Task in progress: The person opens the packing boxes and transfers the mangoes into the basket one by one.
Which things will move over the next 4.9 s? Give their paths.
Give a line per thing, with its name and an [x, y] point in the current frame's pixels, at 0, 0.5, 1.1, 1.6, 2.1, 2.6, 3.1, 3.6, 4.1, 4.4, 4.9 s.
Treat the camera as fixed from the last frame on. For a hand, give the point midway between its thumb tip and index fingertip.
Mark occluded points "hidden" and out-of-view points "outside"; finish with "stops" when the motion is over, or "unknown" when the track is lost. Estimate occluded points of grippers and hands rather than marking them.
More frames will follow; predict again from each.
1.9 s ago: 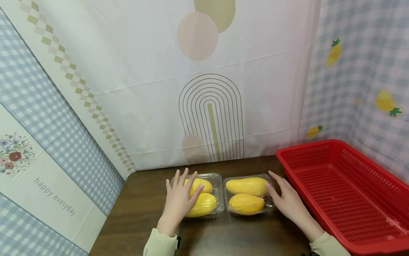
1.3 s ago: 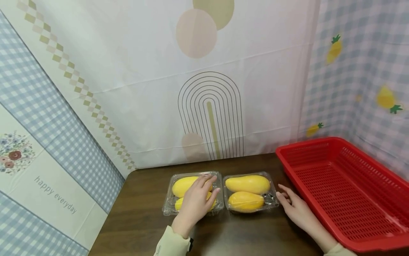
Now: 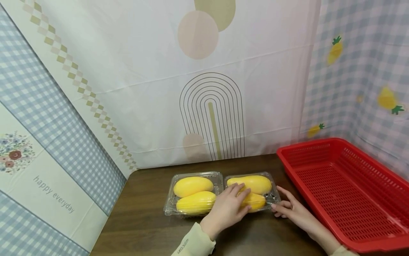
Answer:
right hand: [276, 195] [275, 194] [274, 194] [273, 193] [273, 192] [273, 191] [273, 196] [270, 204] stops

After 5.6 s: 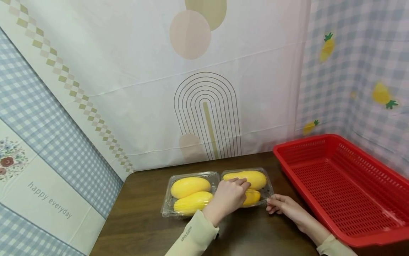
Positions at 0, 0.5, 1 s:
left hand: [248, 187] [245, 188] [238, 168]

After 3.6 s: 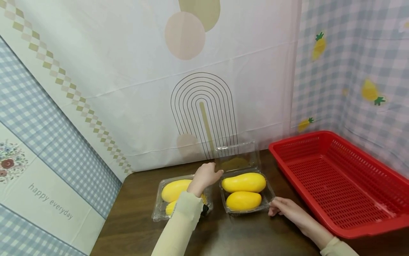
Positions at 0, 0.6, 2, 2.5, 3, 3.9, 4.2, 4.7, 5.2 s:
clear plastic box with two pale mangoes: [182, 198] [180, 200] [180, 201] [180, 201] [178, 201] [175, 201] stops
left hand: [221, 168] [220, 179] [221, 171] [229, 185] [226, 189] [225, 188] [226, 190] stops

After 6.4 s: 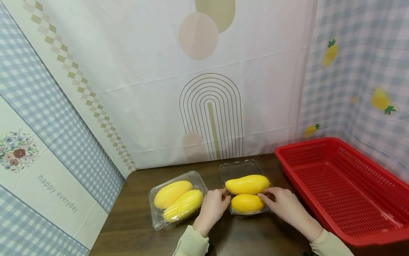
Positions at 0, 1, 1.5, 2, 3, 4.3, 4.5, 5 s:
short orange-yellow mango: [247, 203] [247, 203] [245, 203] [244, 202] [243, 202] [255, 199] [258, 197] [272, 174]
right hand: [261, 195] [252, 200] [253, 198] [252, 195] [243, 200] [256, 197] [260, 193] [273, 172]

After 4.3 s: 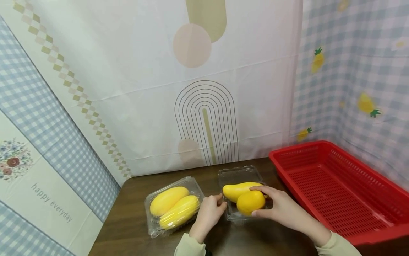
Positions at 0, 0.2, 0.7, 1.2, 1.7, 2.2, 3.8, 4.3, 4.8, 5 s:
short orange-yellow mango: [251, 203] [254, 200] [266, 177] [286, 153] [294, 154] [295, 161] hidden [297, 176] [296, 175] [298, 180]
right hand: [251, 200] [255, 196] [267, 174] [289, 150] [297, 150] [295, 158] unknown

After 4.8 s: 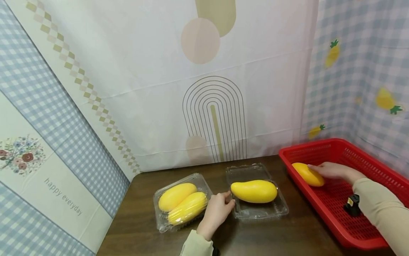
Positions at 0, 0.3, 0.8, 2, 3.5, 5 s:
long yellow mango: [254, 191] [254, 191] [254, 191] [254, 191] [255, 208] [255, 206]
left hand: [234, 195] [234, 195] [233, 198] [233, 198] [232, 202] [231, 204]

